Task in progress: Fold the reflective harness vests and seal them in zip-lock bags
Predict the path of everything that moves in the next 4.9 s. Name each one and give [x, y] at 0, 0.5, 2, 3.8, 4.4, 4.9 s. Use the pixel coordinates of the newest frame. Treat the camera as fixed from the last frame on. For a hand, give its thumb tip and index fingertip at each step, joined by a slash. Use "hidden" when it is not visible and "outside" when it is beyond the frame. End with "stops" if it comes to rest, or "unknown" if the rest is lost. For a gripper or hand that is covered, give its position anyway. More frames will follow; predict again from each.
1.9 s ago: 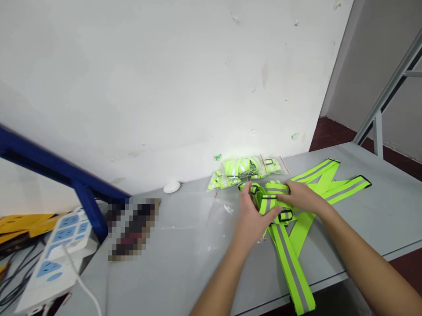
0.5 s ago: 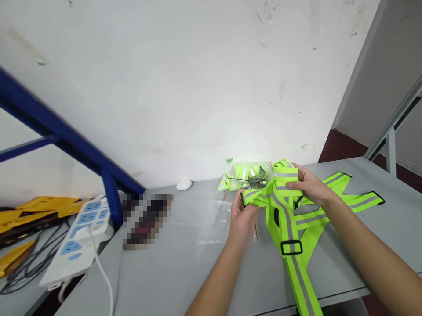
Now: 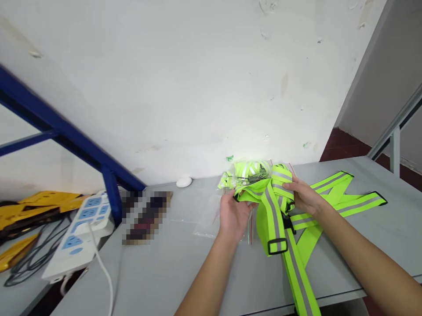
neon reflective harness vest: [272, 202] [273, 199] [275, 218] [276, 194] [281, 197] [275, 204]
left hand: [237, 188]/[246, 184] [252, 193]/[246, 192] [264, 196]/[267, 195] [273, 200]/[264, 188] [250, 189]/[251, 185] [277, 201]/[264, 189]
right hand: [280, 185]/[276, 171] [273, 192]/[274, 177] [267, 198]/[263, 184] [278, 184]/[285, 172] [284, 178]/[284, 165] [274, 191]/[272, 173]

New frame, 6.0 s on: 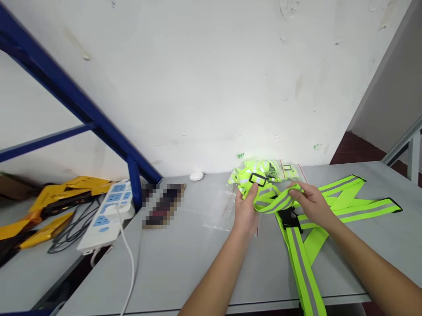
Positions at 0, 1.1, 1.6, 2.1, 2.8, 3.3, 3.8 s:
neon reflective harness vest: [269, 195] [275, 198] [273, 190] [285, 191] [269, 205] [273, 202] [280, 189]
clear zip-lock bag: [222, 211] [222, 211] [222, 211] [222, 211] [229, 206] [230, 188] [276, 161]
left hand: [259, 182]/[252, 175] [270, 190]/[271, 183] [276, 194]/[268, 183] [268, 201]/[269, 182] [255, 202]/[254, 213] [265, 197]/[268, 197] [263, 192]/[259, 196]
right hand: [287, 191]/[284, 196] [287, 181]/[288, 190] [269, 203]/[273, 186] [278, 196]/[280, 188] [283, 203]/[263, 203] [282, 200]/[265, 198] [292, 198]/[280, 182]

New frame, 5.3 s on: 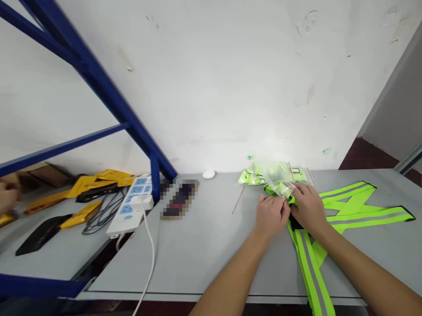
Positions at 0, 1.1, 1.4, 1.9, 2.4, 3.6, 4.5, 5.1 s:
neon reflective harness vest: [282, 192] [281, 199] [284, 202] [292, 200] [291, 201] [297, 204] [290, 209] [291, 205]
left hand: [283, 201]/[281, 211] [269, 193]/[271, 200] [269, 190]/[270, 198] [276, 198]/[280, 195] [273, 199]/[278, 198] [280, 190]/[285, 193] [283, 193]/[272, 181] [273, 191]/[283, 186]
right hand: [298, 202]/[286, 188] [280, 213]/[279, 198] [283, 207]/[281, 198] [291, 199]/[286, 185] [290, 201]/[285, 190] [295, 190]/[289, 189] [285, 199]/[279, 194] [289, 192]/[283, 191]

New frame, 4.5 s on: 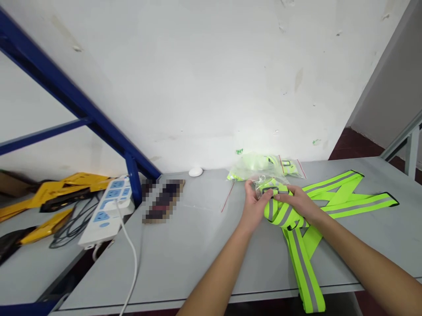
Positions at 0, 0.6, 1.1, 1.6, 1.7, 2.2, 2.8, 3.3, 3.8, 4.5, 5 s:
neon reflective harness vest: [280, 205] [281, 201] [287, 202] [283, 204] [281, 202] [279, 203] [274, 202] [272, 196] [272, 200] [270, 197] [265, 193]
clear zip-lock bag: [257, 170] [260, 168] [259, 173] [255, 173] [254, 172] [250, 188] [257, 185] [260, 178] [261, 183] [257, 178] [251, 182]
left hand: [272, 189]/[262, 177] [261, 188]/[273, 182] [268, 195]/[274, 187] [264, 193]/[268, 193] [262, 190]/[265, 195] [260, 186]/[263, 201] [267, 186]/[265, 182] [275, 184]/[267, 179] [279, 189]/[271, 183] [269, 184]/[264, 179] [268, 184]/[261, 179]
right hand: [274, 196]/[269, 190] [279, 188]/[273, 186] [283, 184]/[276, 190] [278, 186]/[270, 191] [279, 184]/[269, 188] [275, 189]/[270, 189] [269, 196]/[267, 185] [272, 191]/[269, 179] [275, 188]/[273, 174] [279, 185]/[286, 182] [268, 197]/[276, 203]

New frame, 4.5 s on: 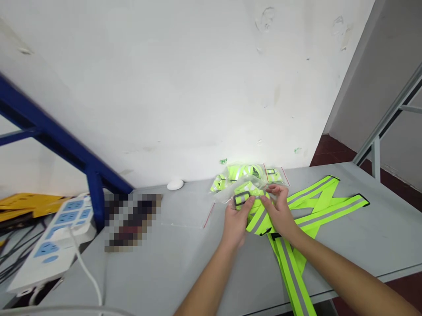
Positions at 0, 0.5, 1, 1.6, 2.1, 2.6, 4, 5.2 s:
neon reflective harness vest: [255, 209] [250, 206] [249, 211] [256, 205] [250, 201] [251, 206] [247, 204] [254, 200]
clear zip-lock bag: [241, 190] [236, 194] [242, 192] [241, 189] [243, 182] [245, 184] [246, 189] [255, 189]
left hand: [253, 196]/[248, 191] [252, 197]/[246, 191] [247, 202]/[248, 193] [254, 210]/[258, 203] [252, 201]/[255, 197] [250, 204]/[252, 201] [244, 196]/[247, 198] [255, 203]/[254, 201]
right hand: [263, 196]/[271, 192] [253, 210]/[261, 215] [252, 210]/[248, 204] [259, 201]/[257, 201] [264, 199]/[259, 208] [266, 201]/[269, 209] [263, 209]/[269, 219] [254, 219]/[260, 213]

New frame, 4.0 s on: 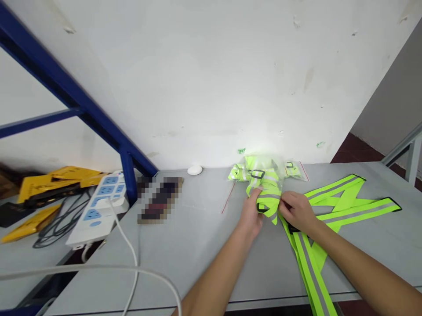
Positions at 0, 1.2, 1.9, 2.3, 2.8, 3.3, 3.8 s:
neon reflective harness vest: [266, 193] [273, 191] [272, 185] [276, 180] [283, 185] [278, 191] [274, 193]
clear zip-lock bag: [266, 178] [274, 179] [273, 179] [277, 177] [282, 184] [274, 193] [274, 193]
left hand: [264, 185]/[266, 188] [274, 193]/[273, 192] [271, 190]/[267, 204] [277, 195]/[275, 201] [277, 200]/[267, 201] [258, 187]/[257, 194] [254, 191]/[254, 202]
right hand: [282, 200]/[288, 210] [272, 209]/[278, 204] [273, 203]/[283, 210] [282, 195]/[288, 206] [275, 211]/[280, 222] [274, 222]/[280, 212] [287, 199]/[280, 189]

